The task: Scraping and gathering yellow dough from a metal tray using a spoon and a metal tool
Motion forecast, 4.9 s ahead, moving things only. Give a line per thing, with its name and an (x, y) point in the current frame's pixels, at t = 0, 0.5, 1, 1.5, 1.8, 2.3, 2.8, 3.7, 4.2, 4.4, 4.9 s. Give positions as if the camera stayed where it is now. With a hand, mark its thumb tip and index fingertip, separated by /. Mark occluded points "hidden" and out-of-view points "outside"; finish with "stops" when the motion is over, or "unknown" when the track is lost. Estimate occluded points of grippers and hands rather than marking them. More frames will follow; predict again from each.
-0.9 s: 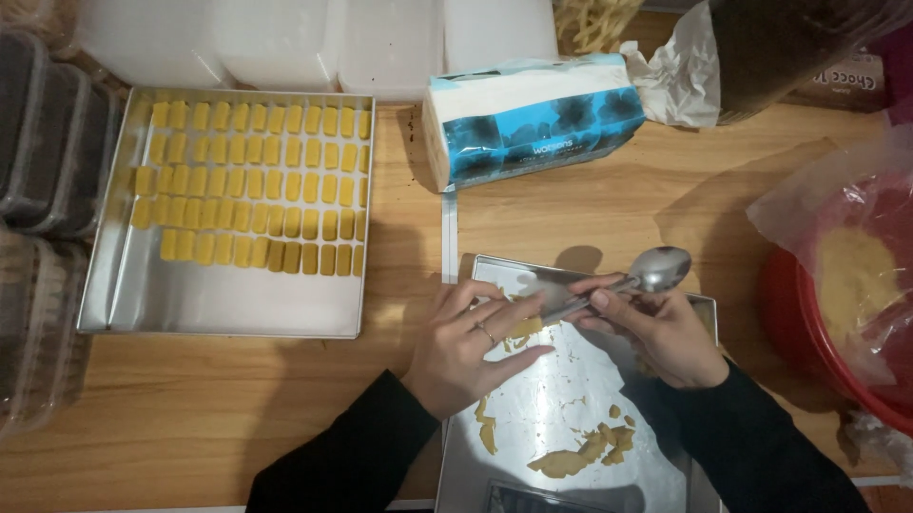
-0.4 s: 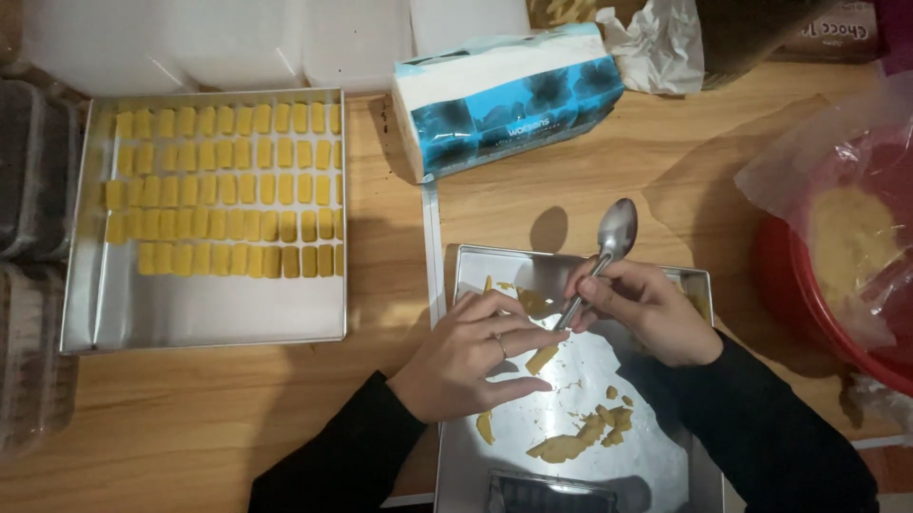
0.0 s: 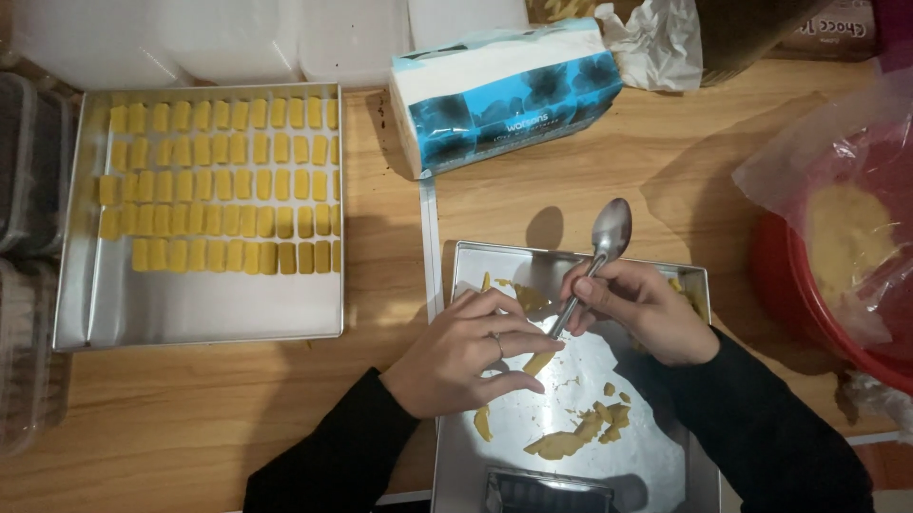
metal spoon: (593, 268) (593, 269) (619, 254) (616, 256) (606, 267) (600, 265) (606, 260) (609, 254) (630, 225) (659, 216) (675, 233)
small rectangular yellow dough piece: (538, 363) (535, 358) (526, 302) (521, 306) (509, 318) (502, 315) (506, 311) (496, 312) (321, 256) (154, 261) hidden
left hand: (545, 389)/(561, 345) (544, 376)/(553, 345) (517, 318)/(509, 274) (526, 321)/(518, 280) (528, 318)/(527, 298) (523, 316)/(521, 294) (528, 325)/(522, 290) (517, 311)/(513, 288) (348, 252)/(323, 228) (166, 257)/(152, 235) (120, 246)/(108, 251)
right hand: (579, 286)/(561, 302) (580, 280)/(560, 281) (603, 258)/(584, 253) (592, 264)/(580, 253) (577, 283)/(573, 267) (606, 258)/(576, 264) (619, 247)/(582, 258) (633, 242)/(600, 251) (672, 213)/(631, 218) (704, 189)/(685, 199) (684, 192)/(672, 187)

